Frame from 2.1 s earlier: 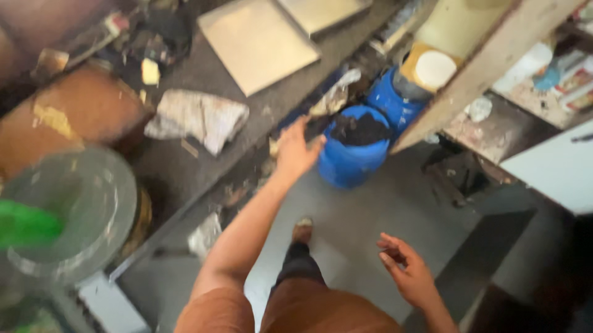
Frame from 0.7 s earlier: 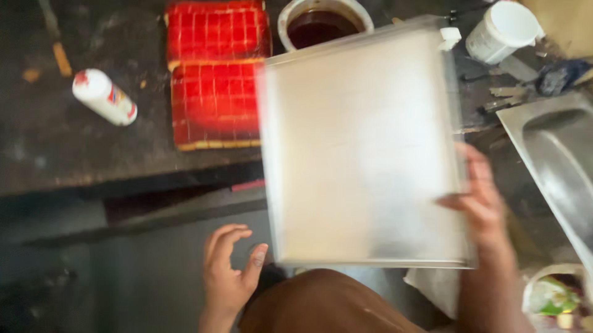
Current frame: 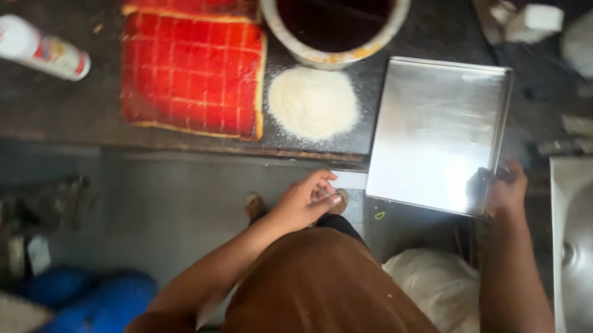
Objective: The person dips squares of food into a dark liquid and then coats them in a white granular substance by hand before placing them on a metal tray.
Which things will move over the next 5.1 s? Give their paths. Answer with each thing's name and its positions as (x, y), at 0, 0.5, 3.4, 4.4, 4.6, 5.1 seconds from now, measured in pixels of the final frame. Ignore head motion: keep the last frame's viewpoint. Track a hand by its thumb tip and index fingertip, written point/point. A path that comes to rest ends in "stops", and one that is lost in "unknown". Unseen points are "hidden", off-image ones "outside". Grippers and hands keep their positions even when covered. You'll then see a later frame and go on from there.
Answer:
rectangular metal tray: (439, 136) (528, 143) stops
scissors with lime-green handles: (380, 216) (380, 216) (380, 216) (380, 216) (364, 208) (338, 238)
red-glazed cake square: (248, 126) (248, 126) (570, 126) (499, 237) (504, 227) (455, 236)
left hand: (336, 198)/(335, 178) (281, 172)/(284, 162) (348, 204)/(365, 202) (394, 211)/(389, 207) (375, 208)/(378, 200) (338, 238)/(336, 236)
right hand: (482, 170)/(497, 154) (303, 171)/(316, 137) (512, 126)/(518, 119) (477, 258)/(466, 247) (486, 254)/(475, 238) (442, 261)/(428, 246)

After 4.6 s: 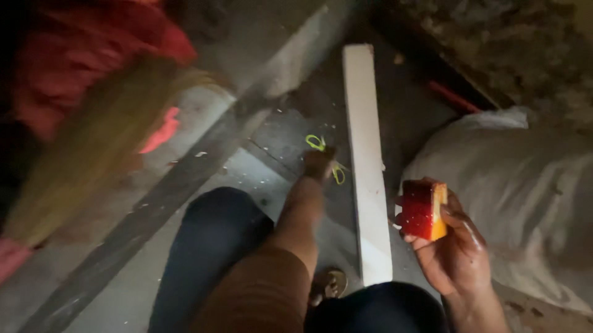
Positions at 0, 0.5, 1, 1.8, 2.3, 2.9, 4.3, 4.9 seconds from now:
scissors with lime-green handles: (327, 158) (312, 215) (403, 311) hidden hidden hidden hidden hidden
red-glazed cake square: (423, 210) (371, 246) (478, 325) (324, 205) outside outside outside outside
left hand: (331, 160)/(331, 147) (310, 221)/(309, 217) (392, 282)/(387, 269) (212, 301)/(213, 251) (111, 305)/(93, 266) (51, 316)/(22, 273) (43, 309)/(17, 260) (58, 295)/(20, 251)
right hand: (444, 211)/(425, 187) (390, 251)/(371, 229) (472, 293)/(457, 262) (344, 229)/(350, 180) outside outside outside outside

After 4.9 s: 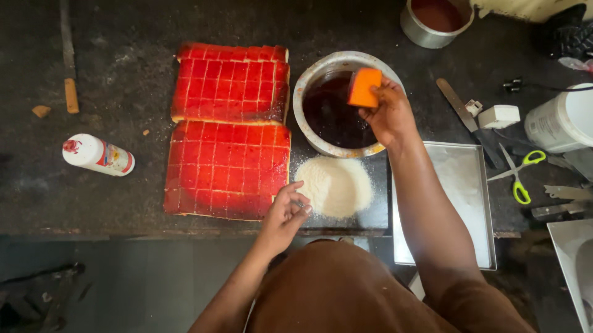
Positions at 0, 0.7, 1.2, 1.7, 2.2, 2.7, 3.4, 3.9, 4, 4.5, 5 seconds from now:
red-glazed cake square: (365, 88) (353, 112) (349, 119) (395, 58) (399, 57) (387, 59) (371, 84) (373, 140) (370, 164) (352, 165) (356, 162)
left hand: (309, 212)/(301, 186) (303, 203)/(296, 183) (302, 203)/(295, 184) (302, 204)/(297, 185) (303, 207)/(296, 188) (303, 192)/(296, 174) (306, 200)/(299, 180) (302, 197)/(295, 179) (303, 195)/(297, 178) stops
right hand: (371, 93)/(373, 86) (355, 109)/(373, 88) (350, 123)/(361, 93) (411, 63)/(428, 34) (411, 60)/(406, 51) (400, 61)/(400, 50) (385, 83)/(386, 71) (380, 147)/(388, 130) (373, 168)/(385, 151) (355, 172)/(370, 152) (358, 170)/(371, 148)

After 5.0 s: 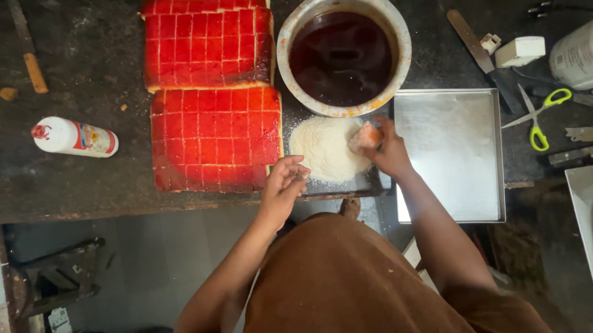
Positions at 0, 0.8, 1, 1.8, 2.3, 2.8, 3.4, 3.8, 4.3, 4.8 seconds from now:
red-glazed cake square: (365, 139) (437, 110) (454, 100) (495, 47) (430, 122) stops
red-glazed cake square: (272, 151) (272, 151) (272, 151) (272, 151) (272, 151) (269, 139) (335, 90) (337, 94) (336, 85) (341, 79)
left hand: (306, 175)/(303, 159) (321, 163)/(317, 147) (342, 150)/(338, 134) (349, 149)/(342, 133) (288, 139)/(276, 123) (236, 175)/(226, 159) (261, 182)/(252, 163) (261, 180)/(253, 162) (262, 172)/(255, 155) (268, 170)/(262, 153)
right hand: (367, 147)/(382, 123) (413, 132)/(441, 104) (434, 129)/(476, 93) (457, 79)/(508, 62) (318, 135)/(325, 94) (285, 144)/(305, 106) (343, 101)/(350, 78) (338, 107)/(342, 95) (337, 94)/(342, 85) (347, 84)/(358, 69)

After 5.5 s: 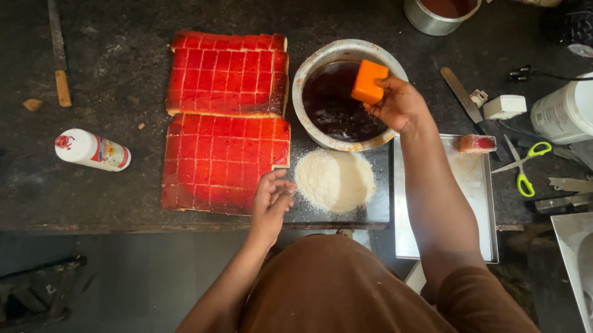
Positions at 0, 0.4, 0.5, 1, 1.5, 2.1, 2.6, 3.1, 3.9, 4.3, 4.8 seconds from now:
red-glazed cake square: (370, 81) (372, 93) (374, 97) (385, 93) (391, 95) (395, 100) (379, 161) (358, 158) (363, 160) (417, 154) (427, 131)
left hand: (291, 189)/(285, 172) (288, 184)/(281, 169) (288, 185)/(281, 170) (292, 191)/(286, 175) (292, 193)/(286, 176) (292, 187)/(286, 170) (292, 184)/(284, 167) (293, 186)/(285, 169) (298, 187)/(290, 170) (312, 181)/(304, 165) (340, 169)/(331, 154)
right hand: (380, 79)/(373, 73) (380, 92)/(375, 76) (383, 86)/(382, 72) (395, 80)/(395, 70) (398, 87)/(391, 81) (407, 97)/(395, 95) (378, 166)/(390, 154) (357, 167)/(371, 147) (359, 170)/(379, 139) (414, 166)/(439, 141) (421, 146)/(455, 128)

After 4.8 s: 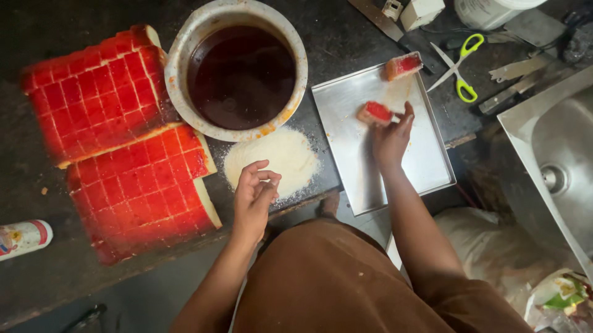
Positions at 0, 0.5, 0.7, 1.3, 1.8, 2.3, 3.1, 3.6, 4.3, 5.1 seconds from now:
red-glazed cake square: (376, 115) (392, 84) (392, 75) (383, 146) (383, 146) (383, 146) (383, 146) (383, 146) (383, 146) hidden
red-glazed cake square: (200, 163) (200, 163) (200, 163) (200, 163) (228, 150) (262, 123) (278, 119) (281, 119) (279, 117) (278, 55)
left hand: (275, 181)/(266, 164) (275, 181)/(267, 164) (269, 184)/(261, 167) (218, 201)/(207, 186) (198, 215)/(191, 198) (204, 215)/(200, 197) stops
right hand: (378, 128)/(409, 105) (379, 96)/(416, 81) (381, 88)/(417, 72) (256, 187)/(246, 157) (248, 158)/(252, 123) (287, 126)/(300, 89) (292, 129)/(290, 107) (292, 130)/(294, 108) (285, 121)/(296, 99) (305, 42)/(327, 15)

